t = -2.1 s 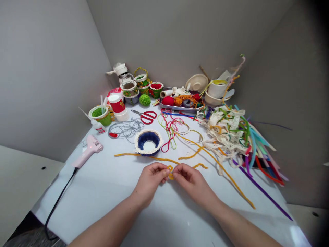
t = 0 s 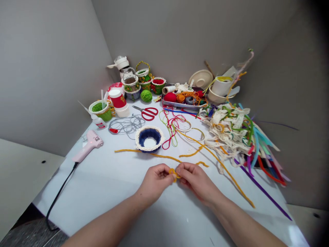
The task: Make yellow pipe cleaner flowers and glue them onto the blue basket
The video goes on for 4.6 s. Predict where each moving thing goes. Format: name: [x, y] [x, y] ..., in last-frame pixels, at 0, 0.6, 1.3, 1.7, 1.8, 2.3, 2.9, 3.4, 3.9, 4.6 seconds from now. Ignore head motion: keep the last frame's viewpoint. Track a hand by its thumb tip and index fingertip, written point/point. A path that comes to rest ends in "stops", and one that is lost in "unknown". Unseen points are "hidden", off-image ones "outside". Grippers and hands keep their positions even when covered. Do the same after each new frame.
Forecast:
yellow pipe cleaner flower: [174, 174] [174, 179] [168, 168] stops
short yellow pipe cleaner: [193, 154] [193, 154] [193, 154] [193, 154] [193, 154] [197, 152] [240, 143] [187, 175] [189, 179] [207, 167]
left hand: [176, 176]/[172, 178] [177, 178]/[173, 181] [164, 167]/[165, 167] [166, 175]/[173, 169] [165, 176]/[173, 170] [163, 173]/[171, 172] [165, 175]/[173, 172] [182, 190]/[179, 192] [186, 197]/[175, 207] [183, 196]/[182, 208]
right hand: [175, 169]/[180, 177] [176, 173]/[175, 177] [183, 164]/[177, 162] [190, 158]/[186, 157] [195, 154]/[191, 154] [204, 152]/[199, 151] [227, 146]/[226, 147] [186, 172]/[187, 175] [184, 174]/[183, 170] [200, 151]/[197, 151]

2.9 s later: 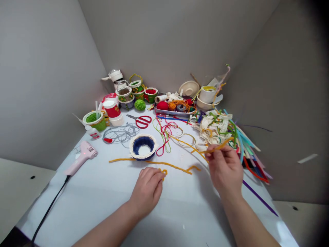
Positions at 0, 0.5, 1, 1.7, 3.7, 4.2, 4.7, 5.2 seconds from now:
short yellow pipe cleaner: [218, 147] [177, 180] [179, 182] [195, 170] [194, 152] stops
long yellow pipe cleaner: [199, 154] [199, 154] [199, 154] [199, 154] [199, 154] [199, 154] [211, 158] [226, 148]
left hand: [159, 181]/[167, 178] [176, 195]/[174, 197] [179, 202]/[170, 214] [177, 202]/[177, 214] [178, 210]/[177, 219] stops
right hand: [212, 150]/[213, 151] [178, 177]/[180, 180] [176, 179]/[176, 175] [190, 156]/[188, 156] unknown

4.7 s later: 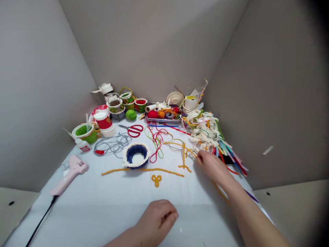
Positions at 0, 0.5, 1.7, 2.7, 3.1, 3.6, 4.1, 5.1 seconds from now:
long yellow pipe cleaner: [198, 158] [207, 147] [211, 203] [172, 204] [171, 215] [169, 200] [176, 204] [170, 212]
left hand: [174, 214]/[175, 223] [174, 214]/[175, 224] [162, 205]/[168, 199] [165, 200]/[165, 217] [173, 223]/[171, 220] [164, 202]/[163, 205] [160, 186]/[158, 186] [164, 181]/[160, 182]
right hand: [199, 158]/[199, 161] [206, 150]/[205, 145] [219, 203]/[217, 208] [170, 205]/[175, 215] [176, 214]/[174, 223] [173, 200]/[175, 209] [164, 182]/[168, 185] [164, 178]/[166, 181]

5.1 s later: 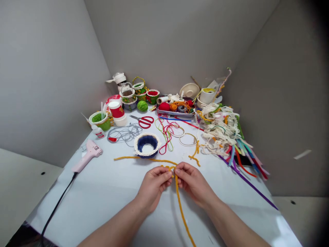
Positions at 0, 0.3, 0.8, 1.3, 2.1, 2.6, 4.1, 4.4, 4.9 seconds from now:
long yellow pipe cleaner: [179, 202] [177, 203] [176, 200] [175, 201] [178, 206] [180, 202] [198, 200] [200, 203] [212, 194]
left hand: [174, 173]/[170, 173] [175, 177]/[174, 176] [172, 174]/[170, 171] [173, 173]/[173, 171] [173, 176]/[169, 175] [174, 175]/[170, 176] [167, 169]/[165, 168] [164, 167]/[161, 166] [162, 167]/[162, 165]
right hand: [175, 169]/[176, 173] [174, 172]/[175, 176] [173, 173]/[175, 181] [172, 174]/[173, 178] [174, 173]/[174, 176] [176, 171]/[176, 174] [179, 170]/[182, 175] [178, 173]/[180, 177] [198, 154]/[199, 157]

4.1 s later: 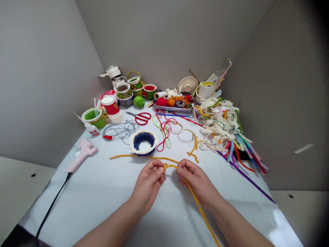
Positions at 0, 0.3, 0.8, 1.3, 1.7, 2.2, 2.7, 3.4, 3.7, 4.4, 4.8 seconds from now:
yellow pipe cleaner flower: [164, 167] [164, 167] [164, 167] [162, 169] [165, 171] [165, 174] [163, 171] [168, 174] [167, 173] [167, 173] [167, 171]
long yellow pipe cleaner: [196, 200] [199, 203] [212, 192] [204, 192] [205, 191] [202, 189] [225, 184] [202, 167] stops
left hand: [164, 168]/[162, 166] [161, 166]/[158, 164] [159, 165]/[160, 163] [162, 171]/[164, 169] [166, 172]/[168, 170] [167, 174]/[169, 171] [164, 172]/[167, 169] [165, 173]/[169, 173] stops
right hand: [176, 168]/[180, 173] [175, 171]/[178, 175] [196, 151]/[197, 153] [195, 153]/[195, 155] [195, 154]/[194, 156] [195, 154]/[194, 155] [212, 138]/[213, 141] [202, 137]/[198, 136] [207, 137]/[203, 137] [241, 101]/[238, 100] [208, 89]/[204, 89]

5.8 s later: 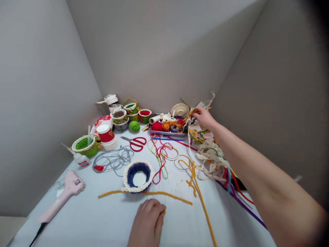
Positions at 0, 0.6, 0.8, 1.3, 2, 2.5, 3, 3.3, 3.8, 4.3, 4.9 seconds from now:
tangle of white ribbon scraps: [207, 148] [210, 149] [212, 161] [212, 161] [212, 161] [212, 161] [212, 161] [212, 161] [212, 161] [216, 154] [217, 137]
dark green pipe cleaner: [194, 111] [202, 97] [203, 91] [230, 134] [216, 157] [202, 141] [194, 125] [191, 123] [198, 155] [201, 155] [201, 155]
right hand: [192, 113]/[190, 112] [205, 98]/[203, 98] [209, 93]/[206, 93] [204, 119]/[206, 120] [204, 137]/[203, 139] [206, 142]/[206, 141] [205, 127]/[207, 127] [199, 129]/[200, 129] [202, 160]/[195, 154] [219, 145]/[223, 137] [225, 127]/[224, 120]

